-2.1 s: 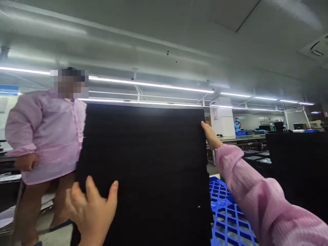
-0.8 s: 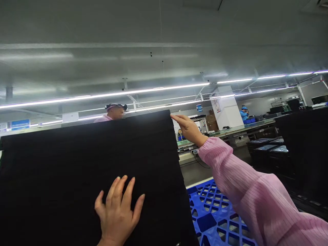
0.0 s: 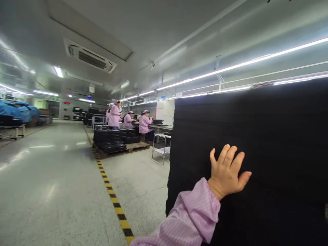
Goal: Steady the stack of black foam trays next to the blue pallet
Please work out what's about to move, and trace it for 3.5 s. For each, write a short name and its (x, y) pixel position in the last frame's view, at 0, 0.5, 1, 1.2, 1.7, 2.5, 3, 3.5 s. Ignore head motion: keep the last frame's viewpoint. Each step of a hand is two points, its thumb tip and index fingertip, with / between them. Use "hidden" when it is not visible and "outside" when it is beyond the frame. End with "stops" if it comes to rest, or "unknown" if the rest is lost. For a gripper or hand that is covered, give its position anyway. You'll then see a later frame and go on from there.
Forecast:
stack of black foam trays: (249, 167) (236, 162) (216, 161) (214, 146) (214, 143) (217, 144) (220, 146) (218, 146)
left hand: (251, 172)/(242, 154) (251, 173)/(243, 154) (245, 169)/(243, 154) stops

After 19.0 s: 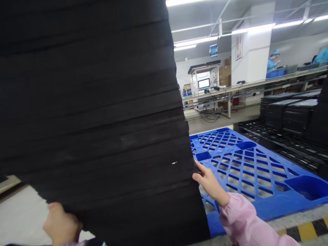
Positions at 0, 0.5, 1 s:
stack of black foam trays: (102, 123) (98, 128) (111, 137)
right hand: (191, 174)/(188, 157) (190, 170)/(186, 161) (180, 129)/(186, 111)

